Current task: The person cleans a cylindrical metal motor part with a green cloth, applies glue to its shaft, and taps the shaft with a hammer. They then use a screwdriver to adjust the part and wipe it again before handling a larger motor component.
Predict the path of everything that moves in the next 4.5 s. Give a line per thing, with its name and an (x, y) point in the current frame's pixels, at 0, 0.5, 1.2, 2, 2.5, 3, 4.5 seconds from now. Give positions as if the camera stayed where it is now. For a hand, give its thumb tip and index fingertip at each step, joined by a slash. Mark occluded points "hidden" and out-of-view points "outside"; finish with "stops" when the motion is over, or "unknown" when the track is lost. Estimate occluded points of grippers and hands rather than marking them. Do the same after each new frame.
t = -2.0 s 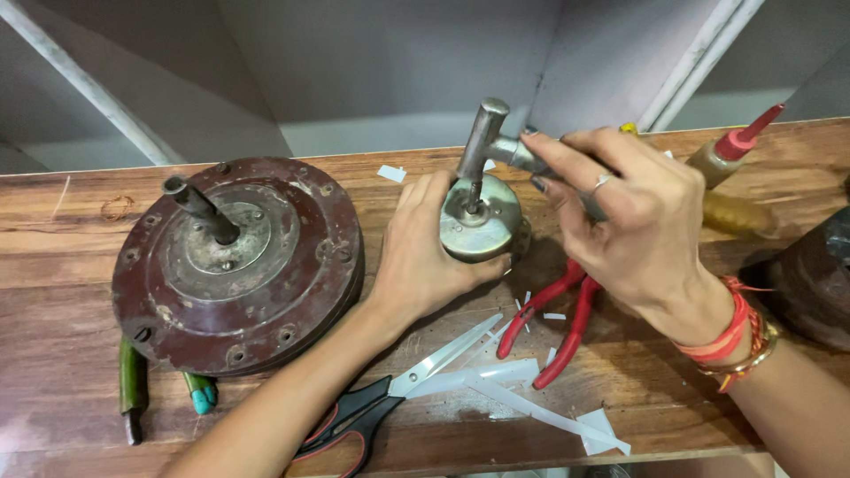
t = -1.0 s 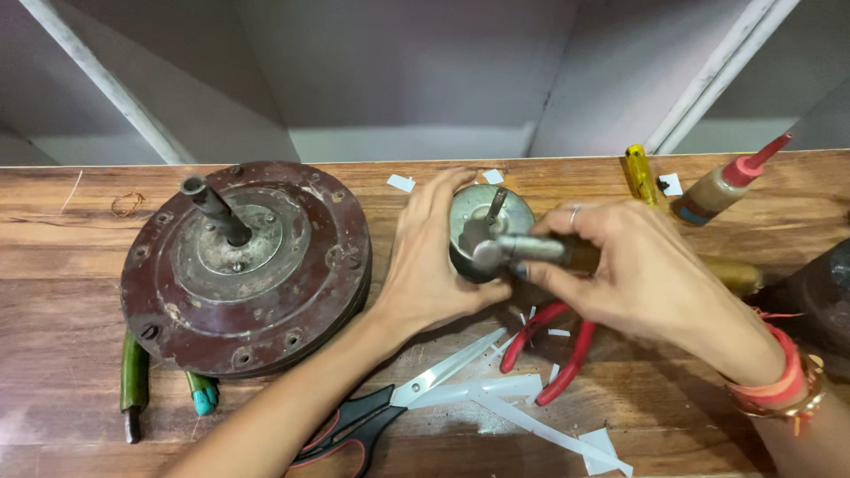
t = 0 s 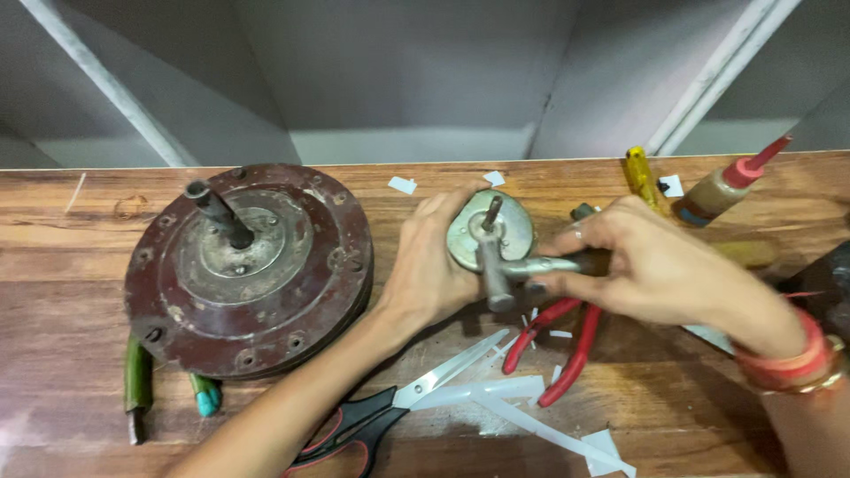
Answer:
small cylindrical metal motor: (489, 231) (482, 230) (481, 231) (477, 249) (485, 223) (478, 211) (476, 219)
hammer with wooden handle: (598, 263) (615, 240) (620, 239) (644, 255) stops
left hand: (501, 267)/(487, 189) (506, 277)/(478, 189) (513, 267)/(470, 177) (498, 228)/(462, 206) (513, 272)/(459, 186) (507, 256)/(458, 204) (493, 260)/(444, 216)
right hand: (543, 284)/(531, 253) (575, 251)/(564, 235) (562, 237)/(548, 217) (516, 290)/(500, 196) (529, 258)/(509, 163) (550, 277)/(552, 253) (518, 260)/(505, 239)

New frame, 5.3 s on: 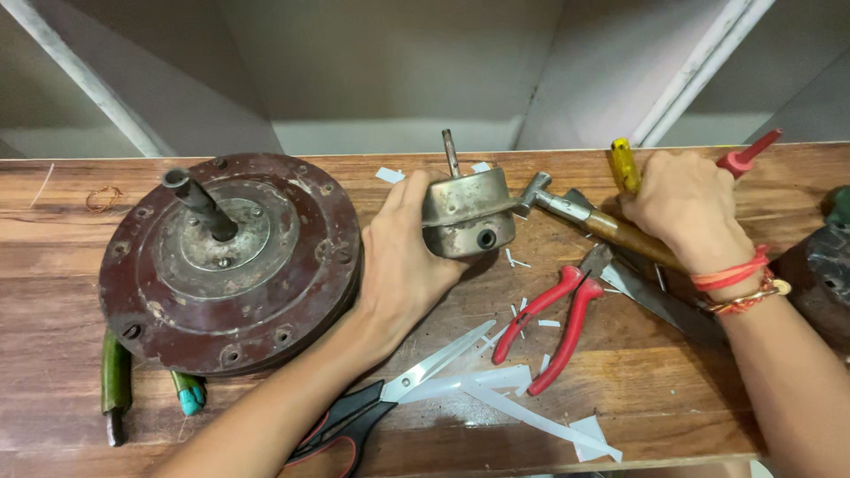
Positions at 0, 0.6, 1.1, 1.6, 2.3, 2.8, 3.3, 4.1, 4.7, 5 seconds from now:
yellow screwdriver: (630, 183) (737, 146) (678, 189) (585, 215) (572, 227) (565, 219) (561, 219) (566, 230) (557, 225) (561, 234)
left hand: (479, 244)/(439, 190) (485, 244)/(440, 191) (486, 241)/(440, 193) (476, 242)/(435, 191) (474, 245)/(439, 172) (479, 238)/(441, 175) (481, 239)/(441, 175) (471, 246)/(438, 182) (473, 241)/(440, 179) (467, 244)/(439, 175)
right hand: (619, 200)/(642, 191) (788, 126)/(743, 123) (600, 227)/(598, 193) (553, 230)/(537, 178) (537, 234)/(533, 181) (544, 252)/(537, 174) (550, 249)/(520, 184) (545, 248)/(511, 192) (545, 259)/(526, 174) (535, 256)/(521, 194)

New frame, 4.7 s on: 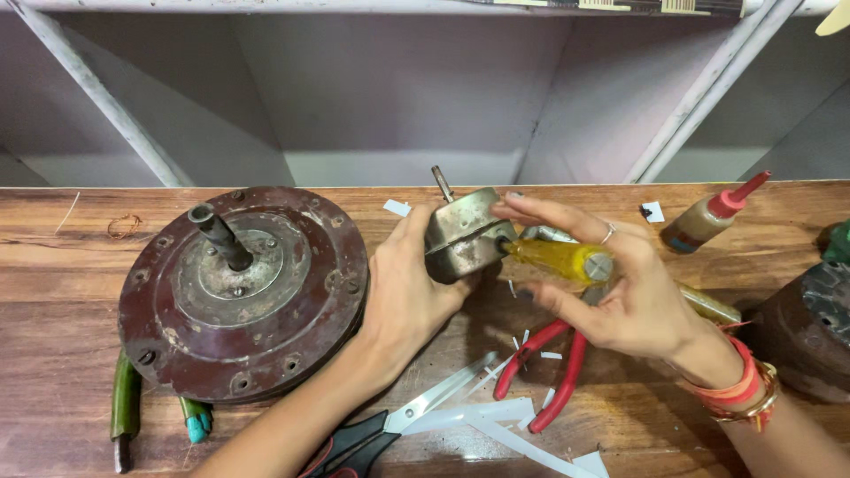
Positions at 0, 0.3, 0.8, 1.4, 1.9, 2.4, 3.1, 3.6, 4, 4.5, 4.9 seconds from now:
yellow screwdriver: (555, 258) (559, 266) (554, 257) (559, 266) (554, 262) (559, 276) (563, 280) (554, 278) (556, 270) stops
right hand: (545, 289)/(525, 210) (535, 287)/(521, 228) (561, 282)/(522, 218) (543, 289)/(508, 236) (543, 286)/(508, 232) (525, 279)/(511, 236) (527, 277)/(510, 235) (522, 285)/(510, 239) (524, 282)/(511, 233) (536, 294)/(500, 225) (537, 292)/(508, 230)

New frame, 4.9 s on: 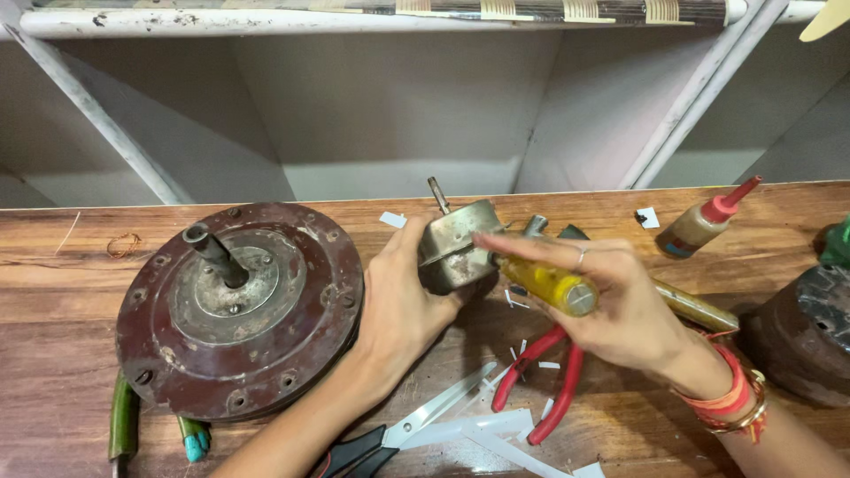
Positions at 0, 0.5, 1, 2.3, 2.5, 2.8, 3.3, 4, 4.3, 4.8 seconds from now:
small cylindrical metal motor: (460, 247) (461, 248) (463, 248) (463, 245) (463, 243) (471, 244) (464, 243) (468, 246) (469, 247) (475, 257)
yellow screwdriver: (543, 283) (549, 288) (545, 301) (542, 282) (556, 262) (677, 222) (584, 224) stops
dark sandpaper strip: (574, 234) (574, 234) (574, 234) (574, 234) (574, 234) (574, 234) (574, 234) (569, 237) (575, 211) (513, 277)
left hand: (470, 282)/(439, 218) (463, 290)/(437, 217) (463, 292)/(438, 220) (467, 288)/(447, 201) (472, 283)/(448, 198) (478, 288)/(452, 205) (471, 284)/(443, 202) (480, 292)/(440, 200) (482, 287)/(446, 224) (485, 308)/(468, 211)
right hand: (530, 303)/(500, 243) (525, 291)/(501, 249) (509, 302)/(497, 248) (525, 287)/(508, 248) (541, 264)/(521, 240) (710, 217)/(715, 187) (602, 237)/(596, 212) (589, 239)/(583, 228) (609, 208)/(599, 190) (492, 286)/(514, 240)

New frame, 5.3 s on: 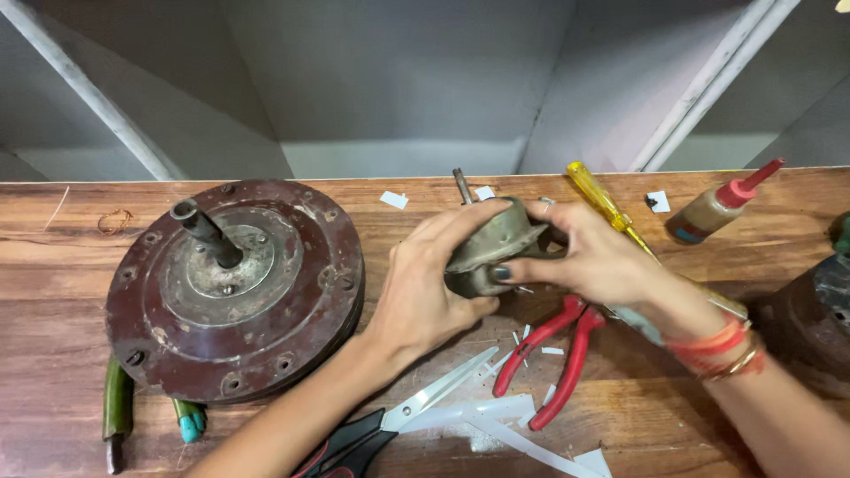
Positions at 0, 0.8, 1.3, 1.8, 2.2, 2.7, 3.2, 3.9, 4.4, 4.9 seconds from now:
dark sandpaper strip: (511, 272) (514, 272) (523, 274) (513, 271) (516, 265) (521, 268) (545, 258) (537, 258) (552, 251) (533, 259)
right hand: (503, 278)/(492, 236) (508, 279)/(496, 227) (514, 276)/(494, 226) (495, 285)/(497, 232) (502, 283)/(506, 223) (505, 280)/(503, 233) (513, 274)/(494, 219) (504, 277)/(502, 225) (516, 266)/(496, 222) (502, 279)/(500, 226)

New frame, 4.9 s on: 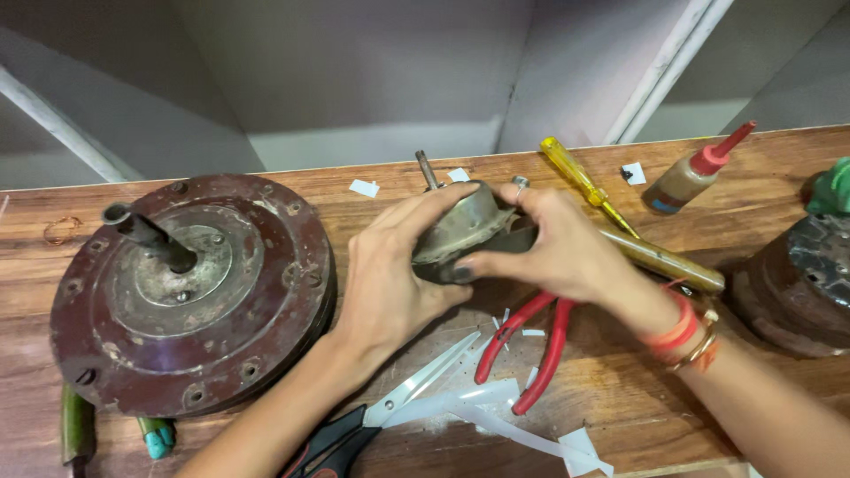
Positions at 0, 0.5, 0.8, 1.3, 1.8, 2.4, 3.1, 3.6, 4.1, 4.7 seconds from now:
small cylindrical metal motor: (462, 230) (460, 232) (458, 232) (462, 235) (458, 234) (456, 233) (466, 241) (467, 246) (461, 244) (444, 248)
dark sandpaper strip: (499, 247) (496, 253) (498, 250) (503, 250) (586, 189) (579, 193) (569, 199) stops
green cloth: (830, 190) (830, 190) (830, 190) (830, 190) (830, 190) (830, 190) hidden hidden (746, 185) (520, 294)
left hand: (463, 287)/(468, 189) (464, 284)/(472, 189) (463, 287)/(467, 190) (465, 286)/(473, 194) (462, 292)/(464, 185) (460, 290)/(454, 184) (490, 269)/(478, 224) (482, 279)/(461, 196) (477, 294)/(444, 188) (472, 286)/(426, 193)
right hand: (472, 269)/(469, 214) (475, 273)/(479, 220) (478, 270)/(469, 211) (489, 270)/(477, 209) (579, 180)/(583, 172) (482, 262)/(463, 166) (730, 84)/(722, 30) unknown

